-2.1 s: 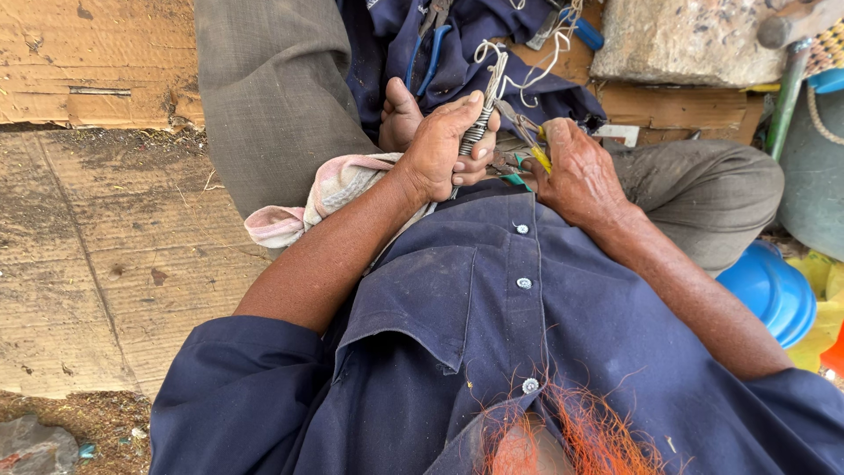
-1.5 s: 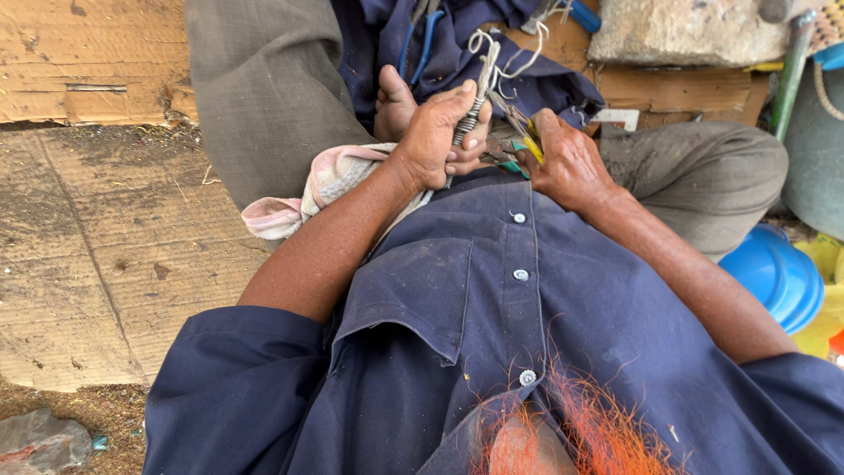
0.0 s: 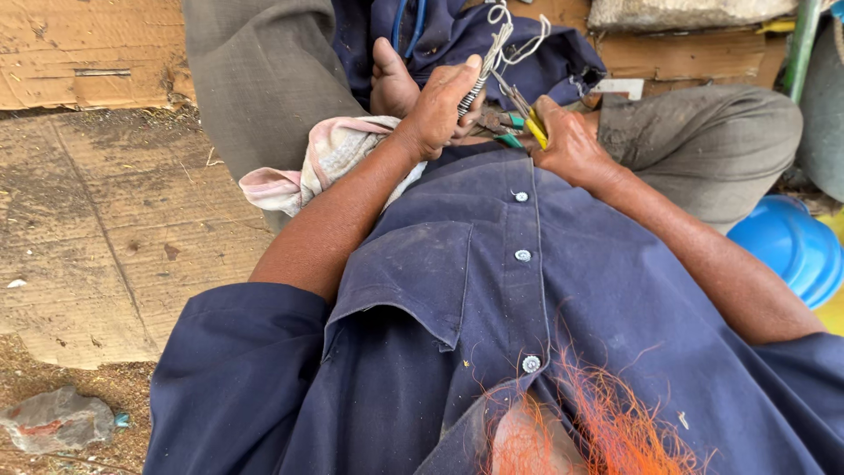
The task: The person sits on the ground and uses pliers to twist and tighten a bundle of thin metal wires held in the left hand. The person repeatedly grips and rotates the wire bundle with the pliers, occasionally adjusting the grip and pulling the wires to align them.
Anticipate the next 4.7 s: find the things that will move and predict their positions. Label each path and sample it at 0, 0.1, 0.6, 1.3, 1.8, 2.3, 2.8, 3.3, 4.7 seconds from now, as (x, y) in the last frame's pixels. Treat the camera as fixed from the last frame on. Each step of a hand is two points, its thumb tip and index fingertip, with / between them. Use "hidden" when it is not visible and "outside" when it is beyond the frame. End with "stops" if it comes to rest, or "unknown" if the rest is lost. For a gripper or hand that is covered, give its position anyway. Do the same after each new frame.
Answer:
coil-wrapped metal wire bundle: (480, 82) (481, 80) (487, 63) (485, 62) (489, 63) (491, 63) (491, 65) (491, 67) (474, 53)
yellow-handled pliers: (530, 123) (534, 121) (543, 102) (543, 100) (535, 104) (537, 105) (536, 107) (535, 107) (496, 143)
left hand: (474, 58)/(472, 104) (475, 56)/(473, 103) (478, 42)/(482, 88) (475, 41)/(485, 84) (479, 42)/(490, 86) (480, 42)/(491, 86) (483, 44)/(491, 89) (482, 47)/(492, 88) (465, 57)/(467, 91)
right hand: (527, 145)/(540, 126) (529, 146)/(536, 129) (533, 153)/(542, 130) (531, 142)/(530, 131) (519, 133)/(535, 127) (520, 131)/(541, 123) (520, 134)/(543, 120) (521, 139)/(545, 118) (523, 95)/(541, 46)

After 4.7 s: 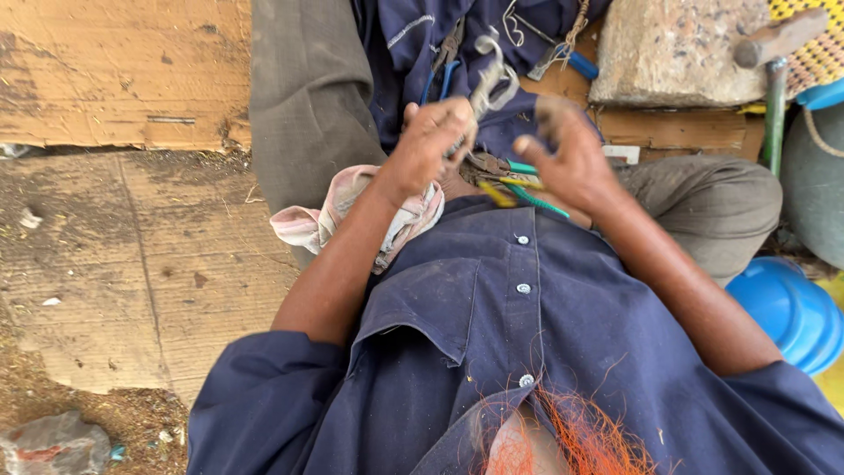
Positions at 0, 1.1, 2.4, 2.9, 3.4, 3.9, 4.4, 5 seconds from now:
coil-wrapped metal wire bundle: (475, 108) (508, 139) (505, 138) (483, 111) (490, 116) (459, 102) (457, 106) (466, 106)
green-handled pliers: (514, 177) (514, 177) (514, 177) (514, 177) (514, 177) (514, 177) (503, 172) (532, 168)
left hand: (467, 111)/(468, 138) (512, 144)/(498, 152) (498, 135)/(499, 165) (489, 114)/(479, 131) (485, 117)/(484, 144) (451, 92)/(467, 113) (423, 101)/(458, 115) (461, 93)/(477, 117)
right hand: (517, 144)/(533, 105) (532, 170)/(563, 169) (541, 144)/(562, 158) (519, 144)/(544, 148) (535, 133)/(554, 132) (531, 192)/(540, 174) (511, 193)/(516, 167) (539, 199)/(545, 179)

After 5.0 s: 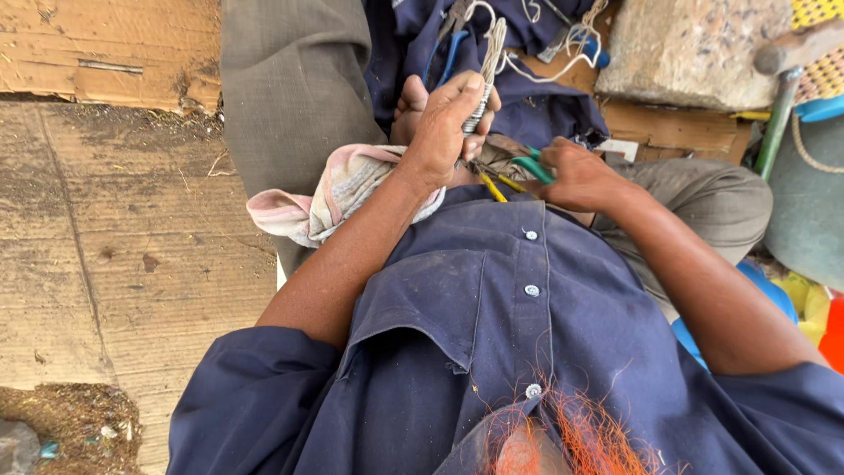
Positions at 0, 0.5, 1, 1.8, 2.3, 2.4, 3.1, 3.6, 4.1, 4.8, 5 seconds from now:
coil-wrapped metal wire bundle: (481, 92) (479, 90) (473, 88) (453, 86) (466, 89) (470, 93) (501, 111) (506, 134) (498, 136) (492, 132) (491, 129)
green-handled pliers: (530, 161) (544, 126) (529, 120) (531, 100) (561, 88) (561, 65) (580, 133) (590, 140) (580, 150) (579, 145) (571, 149)
long bent wire strand: (551, 74) (566, 62) (562, 55) (522, 133) outside outside (544, 11) stops
left hand: (478, 78)/(491, 105) (473, 77)/(488, 104) (463, 73)/(484, 98) (455, 76)/(465, 99) (460, 75)/(475, 102) (464, 80)/(477, 108) (509, 123)/(509, 99) (509, 152)/(508, 123) (500, 143)/(481, 148) (498, 138)/(479, 146) (498, 137)/(480, 139)
right hand: (537, 194)/(543, 173) (550, 182)/(531, 156) (536, 163)/(516, 146) (525, 138)/(545, 126) (552, 127)/(551, 138) (556, 104)/(552, 113) (570, 180)/(565, 160) (584, 191)/(589, 148) (573, 194)/(597, 177) (573, 189)/(590, 169) (567, 190)/(578, 154)

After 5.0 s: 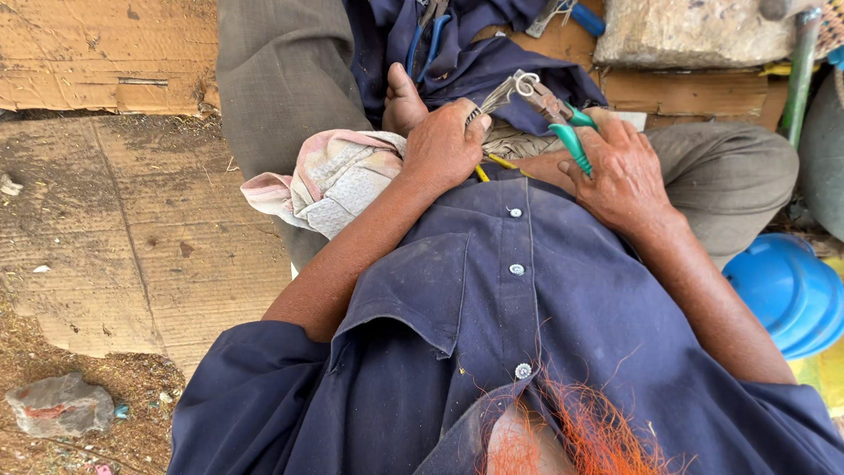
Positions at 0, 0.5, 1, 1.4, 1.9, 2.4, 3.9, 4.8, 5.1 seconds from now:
coil-wrapped metal wire bundle: (481, 111) (454, 89) (441, 75) (438, 76) (435, 78) (439, 80) (462, 95) (475, 91) (486, 104)
yellow-handled pliers: (489, 162) (489, 162) (489, 162) (479, 166) (488, 128) (535, 109) (491, 91) stops
green-handled pliers: (564, 124) (585, 101) stops
left hand: (488, 119)/(472, 122) (457, 110)/(465, 93) (442, 80)/(452, 71) (438, 78)/(451, 70) (419, 60)/(457, 55) (424, 68)/(469, 65) (447, 84)/(475, 113) (479, 98)/(490, 102) (488, 123)/(480, 124)
right hand: (564, 168)/(573, 129) (576, 147)/(594, 118) (510, 169)/(515, 158) (488, 165)/(506, 164) (493, 148)/(484, 151) (538, 126)/(526, 126) (507, 52)/(508, 36) (528, 77)/(531, 86) (506, 93)/(512, 86)

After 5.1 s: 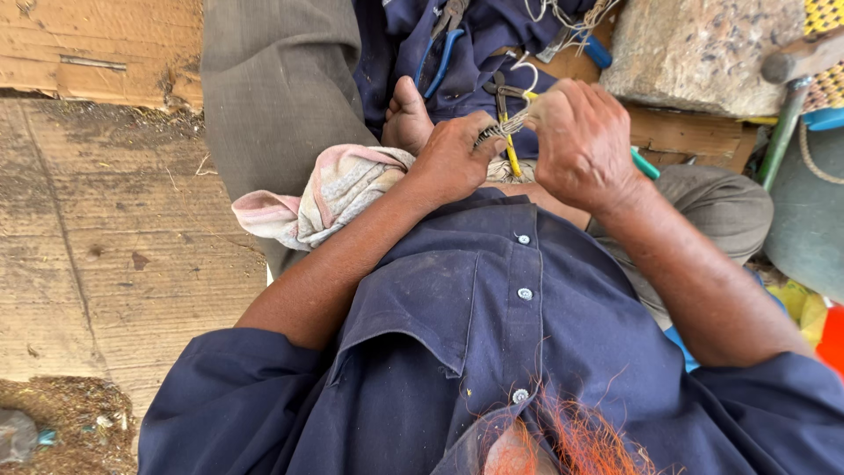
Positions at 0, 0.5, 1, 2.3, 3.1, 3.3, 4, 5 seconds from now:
coil-wrapped metal wire bundle: (505, 127) (532, 237) (515, 211) (462, 89) (473, 104) (473, 95) (464, 96) (466, 96)
left hand: (502, 144)/(493, 143) (513, 256)/(521, 237) (518, 228)/(519, 215) (459, 106)/(444, 102) (464, 100)/(482, 122) (462, 99)/(473, 117) (452, 79)/(470, 113) (472, 90)/(478, 119)
right hand: (530, 119)/(539, 115) (536, 186)/(537, 178) (533, 174)/(534, 176) (471, 108)/(462, 113) (485, 118)/(472, 115) (484, 117)/(473, 115) (486, 102)/(474, 116) (507, 95)/(501, 127)

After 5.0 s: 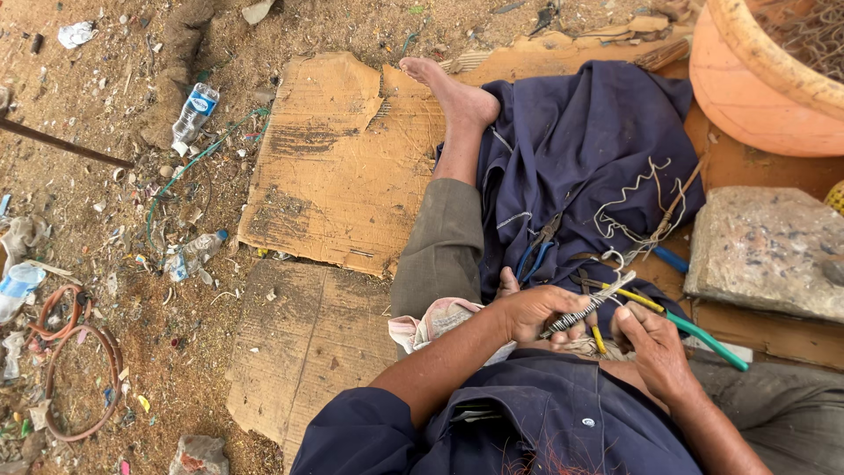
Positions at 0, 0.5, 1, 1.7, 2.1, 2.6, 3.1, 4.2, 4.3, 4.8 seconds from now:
coil-wrapped metal wire bundle: (585, 309) (591, 311) (589, 319) (601, 310) (593, 327) (601, 321) (601, 338) (608, 324) (607, 325) (596, 328)
left hand: (589, 305)/(597, 328) (587, 320)/(586, 337) (591, 316)/(595, 342) (595, 318)/(580, 308) (586, 314)/(606, 344) (600, 331)/(600, 332) (596, 316)/(617, 348) (601, 328)/(610, 349) (607, 335)/(609, 350) (590, 313)/(607, 338)
right hand: (621, 313)/(620, 338) (618, 318)/(614, 340) (614, 317)/(608, 333) (607, 322)/(606, 336) (623, 320)/(616, 334) (625, 325)/(618, 335) (638, 327)/(623, 335) (628, 321)/(617, 331) (625, 321)/(618, 333) (630, 314)/(618, 324)

